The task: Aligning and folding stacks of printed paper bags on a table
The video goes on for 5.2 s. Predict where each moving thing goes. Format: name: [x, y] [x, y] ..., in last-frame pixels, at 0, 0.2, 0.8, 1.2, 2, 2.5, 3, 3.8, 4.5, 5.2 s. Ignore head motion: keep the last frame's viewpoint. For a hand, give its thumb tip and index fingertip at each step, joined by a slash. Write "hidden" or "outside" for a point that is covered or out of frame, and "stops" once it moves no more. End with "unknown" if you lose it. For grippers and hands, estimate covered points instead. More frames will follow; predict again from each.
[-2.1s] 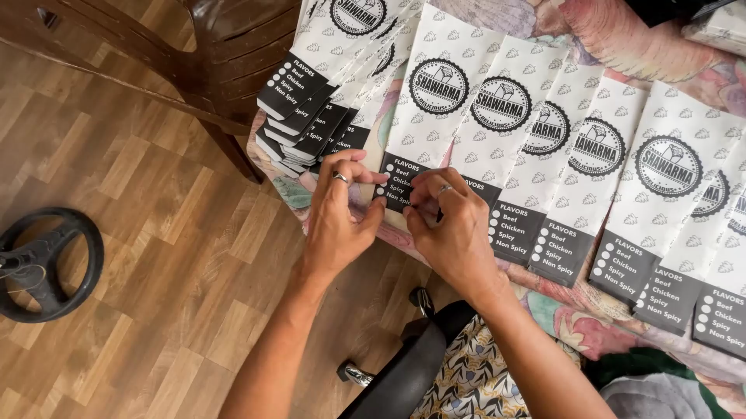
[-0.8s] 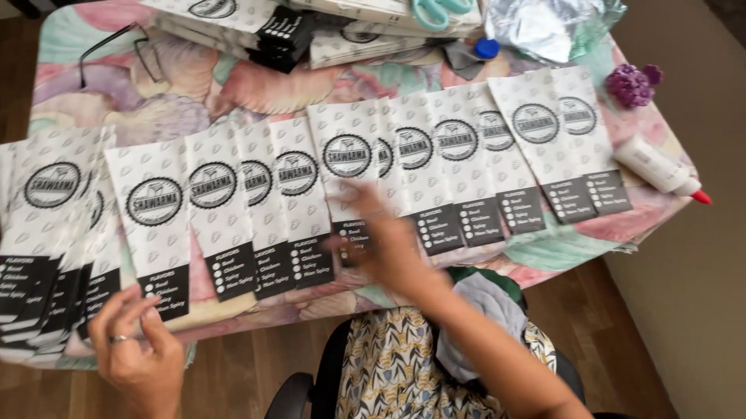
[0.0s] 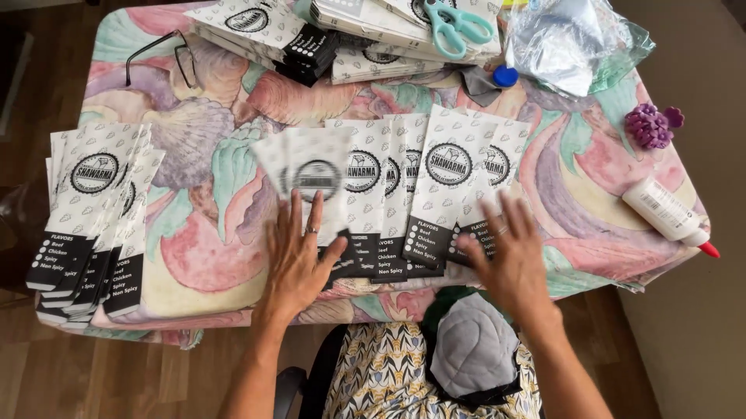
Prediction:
stack of printed shawarma paper bags: [390, 196] [392, 199] [400, 202] [399, 198] [375, 200] [386, 187] [389, 197] [394, 199] [416, 214] [410, 223]
left hand: [342, 232]/[308, 188] [311, 200]/[264, 174] [396, 184]/[353, 182] [390, 199]/[360, 189] [371, 211]/[348, 203] [377, 220]/[358, 223] [381, 220]/[363, 228] [392, 220]/[375, 225] [364, 220]/[332, 178] [375, 218]/[337, 171]
right hand: [453, 242]/[479, 202] [473, 204]/[513, 174] [405, 218]/[438, 165] [408, 203]/[413, 159] [444, 201]/[440, 179] [451, 228]/[469, 158] [485, 206]/[492, 193] [442, 260]/[506, 182] [486, 223]/[527, 172] [519, 219]/[519, 217]

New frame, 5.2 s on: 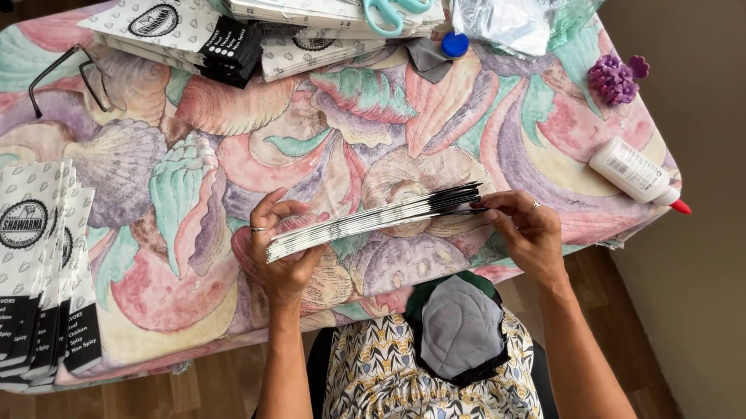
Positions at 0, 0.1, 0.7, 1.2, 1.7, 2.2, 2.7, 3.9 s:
right hand: [483, 210]/[483, 208] [486, 206]/[487, 205] [481, 200]/[483, 199] [481, 215]/[475, 209] [481, 209]/[483, 196] [473, 207]/[480, 195] [491, 237]/[487, 200] [501, 208]/[493, 204]

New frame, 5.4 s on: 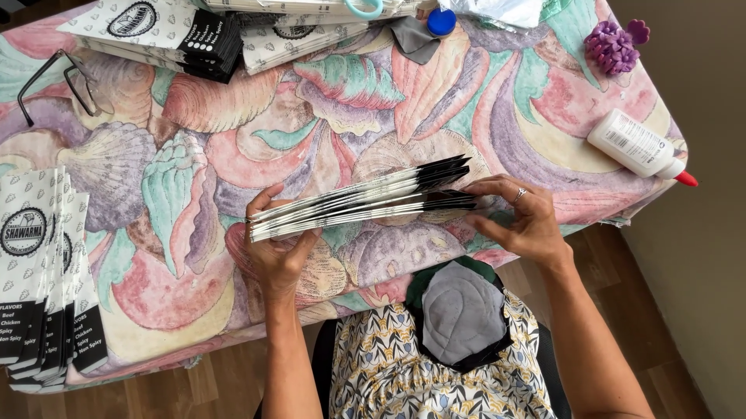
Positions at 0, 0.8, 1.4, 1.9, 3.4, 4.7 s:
right hand: [466, 214]/[467, 195] [472, 211]/[482, 205] [474, 197]/[466, 200] [469, 182]/[470, 171] [477, 212]/[471, 187] [479, 217]/[465, 197]

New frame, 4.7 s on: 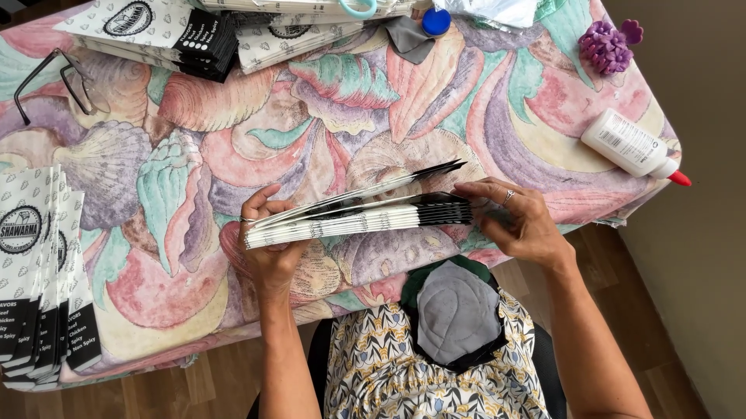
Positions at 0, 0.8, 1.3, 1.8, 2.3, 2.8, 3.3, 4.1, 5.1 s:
stack of printed shawarma paper bags: [359, 214] [355, 208] [359, 210] [359, 217] [359, 217] [359, 215] [363, 214] [368, 232] outside
left hand: [315, 227]/[273, 188] [315, 224]/[273, 189] [316, 229]/[276, 194] [316, 229]/[276, 193] [316, 230]/[274, 193] [315, 230]/[274, 192] [314, 230]/[283, 201] [318, 243]/[295, 213] [450, 383]/[402, 374]
right hand: [475, 217]/[461, 197] [452, 221]/[458, 184] [465, 176]/[464, 175] [465, 182]/[465, 176] [477, 194]/[474, 190] [472, 198]/[474, 193] [449, 203]/[451, 186] [470, 208]/[464, 197] [448, 377]/[441, 358]

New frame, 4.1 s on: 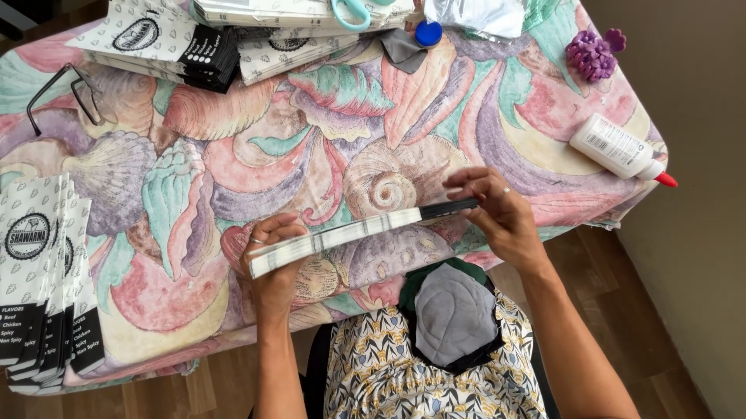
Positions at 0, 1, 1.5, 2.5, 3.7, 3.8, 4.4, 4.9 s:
stack of printed shawarma paper bags: [362, 230] [373, 409] outside [320, 416] [259, 266] [268, 261] [259, 250] [115, 29]
left hand: [315, 243]/[293, 214] [438, 369]/[392, 361] outside [323, 386]/[327, 373] [189, 310]/[152, 290] [217, 301]/[181, 278] [168, 292]/[163, 276] [31, 306]/[5, 281]
right hand: [460, 207]/[454, 196] [435, 362]/[428, 344] outside [312, 406]/[323, 400] [366, 223]/[362, 210] [349, 241]/[344, 223] [348, 208]/[350, 196] [178, 33]/[185, 26]

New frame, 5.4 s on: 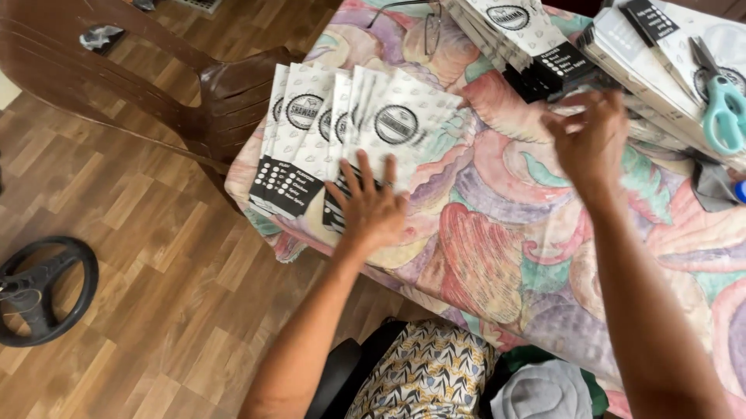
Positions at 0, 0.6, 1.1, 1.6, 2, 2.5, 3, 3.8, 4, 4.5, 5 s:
loose pile of printed shawarma paper bags: [344, 142] [397, 170] [414, 184] [392, 172] stops
single printed shawarma paper bag: hidden [553, 224] [631, 237] [679, 266] [665, 268] [668, 274] [662, 278] outside outside stops
single printed shawarma paper bag: hidden hidden [544, 224] [544, 224] [544, 224] [544, 224] [544, 224] [631, 254] [639, 259] [643, 268] [638, 269]
left hand: [410, 187]/[386, 152] [449, 250]/[460, 213] [542, 302]/[552, 278] [577, 336]/[600, 328] [591, 366]/[598, 351] [604, 360]/[600, 357] [593, 351]/[605, 355] [607, 342]/[665, 323] [615, 356]/[628, 343] [606, 365]/[610, 355] [609, 352]/[610, 349]
right hand: [545, 116]/[561, 102] [544, 278]/[553, 261] [562, 332]/[565, 300] [631, 364]/[635, 343] [630, 370]/[636, 361] [640, 365]/[643, 369] [660, 368]/[650, 360] [745, 392]/outside [662, 375]/[659, 370] [653, 373]/[653, 370] [643, 364]/[652, 370]

